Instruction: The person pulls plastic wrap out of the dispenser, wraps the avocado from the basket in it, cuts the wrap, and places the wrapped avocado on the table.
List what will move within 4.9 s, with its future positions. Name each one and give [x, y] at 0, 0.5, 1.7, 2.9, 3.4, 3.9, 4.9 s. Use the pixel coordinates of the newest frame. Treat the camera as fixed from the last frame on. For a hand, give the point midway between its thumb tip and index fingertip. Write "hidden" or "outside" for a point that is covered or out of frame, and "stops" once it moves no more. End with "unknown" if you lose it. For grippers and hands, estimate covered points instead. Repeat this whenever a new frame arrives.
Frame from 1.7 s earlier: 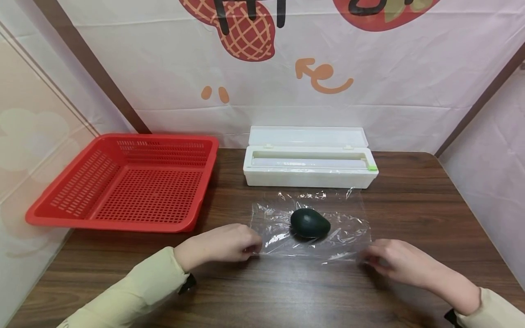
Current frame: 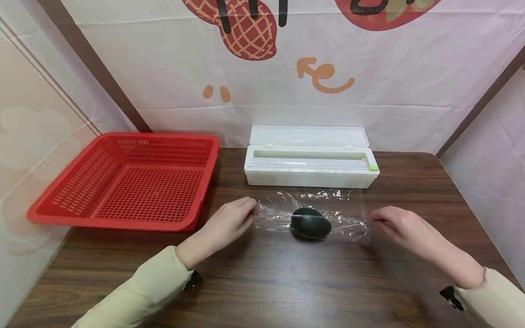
left hand: [243, 212] [247, 208] [257, 227] [284, 218] [296, 218] stops
right hand: [362, 221] [358, 218] [348, 233] [328, 218] [310, 222] [308, 223] [304, 224]

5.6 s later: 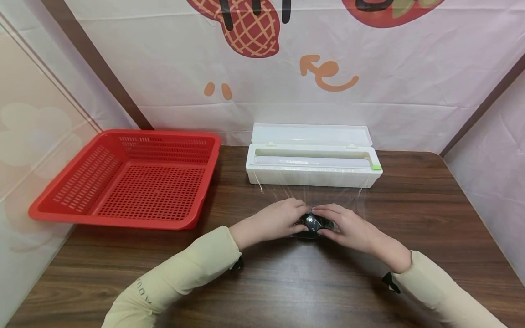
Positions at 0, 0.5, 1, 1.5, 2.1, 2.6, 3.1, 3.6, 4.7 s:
dark green avocado: [313, 225] [313, 222] [314, 215] [312, 208] [316, 205] [315, 200] stops
clear plastic wrap sheet: [312, 208] [313, 205] [313, 201] [312, 199] [313, 196] stops
left hand: [298, 220] [298, 220] [298, 215] [299, 207] [300, 206] [300, 201] [300, 196] unknown
right hand: [305, 222] [304, 219] [303, 213] [304, 207] [305, 198] [307, 196] [306, 194] [306, 192] [312, 190]

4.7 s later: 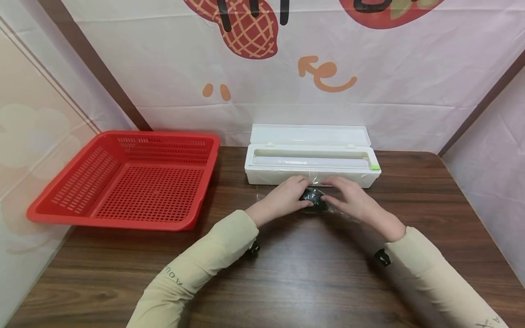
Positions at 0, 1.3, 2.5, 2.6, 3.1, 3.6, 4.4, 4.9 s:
dark green avocado: [313, 200] [311, 212] stops
clear plastic wrap sheet: [313, 194] [322, 203] stops
left hand: [301, 195] [306, 187] [317, 168] [318, 168] [322, 166] [328, 163] [341, 162] [353, 161]
right hand: [311, 190] [331, 174] [349, 164] [351, 164] [353, 166] stops

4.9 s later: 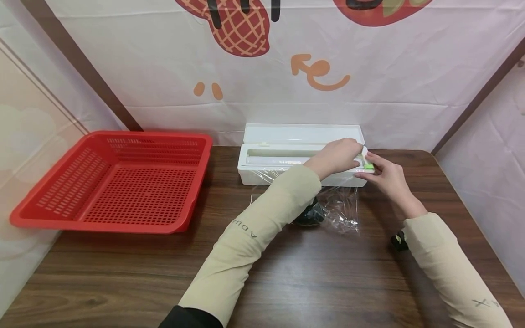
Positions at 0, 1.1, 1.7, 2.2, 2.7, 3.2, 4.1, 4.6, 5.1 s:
left hand: [347, 160] [355, 167] [358, 166] [355, 163] [353, 165] [351, 163] stops

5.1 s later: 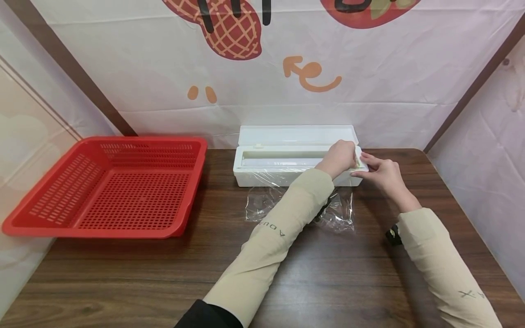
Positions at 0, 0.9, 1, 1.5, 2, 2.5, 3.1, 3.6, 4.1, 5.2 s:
green slide cutter: hidden [351, 167] [351, 167] [347, 166] [348, 166] [346, 165] [342, 165] [340, 166] [339, 165] [334, 166]
left hand: [341, 163] [339, 162] [338, 162] [332, 162] [336, 163] [336, 164] [331, 164] [329, 165] [328, 165] [324, 165]

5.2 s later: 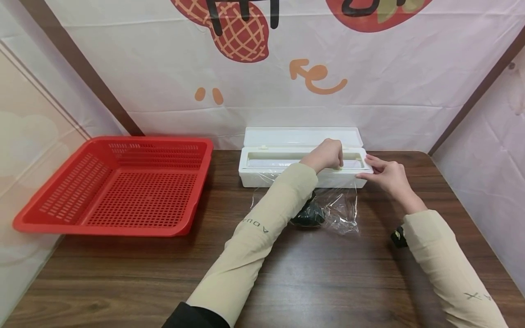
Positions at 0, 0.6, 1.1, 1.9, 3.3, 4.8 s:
green slide cutter: [339, 168] [336, 167] [333, 168] [328, 167] [322, 167] [317, 167]
left hand: [329, 167] [325, 168] [322, 168] [317, 167] [312, 168] [307, 168]

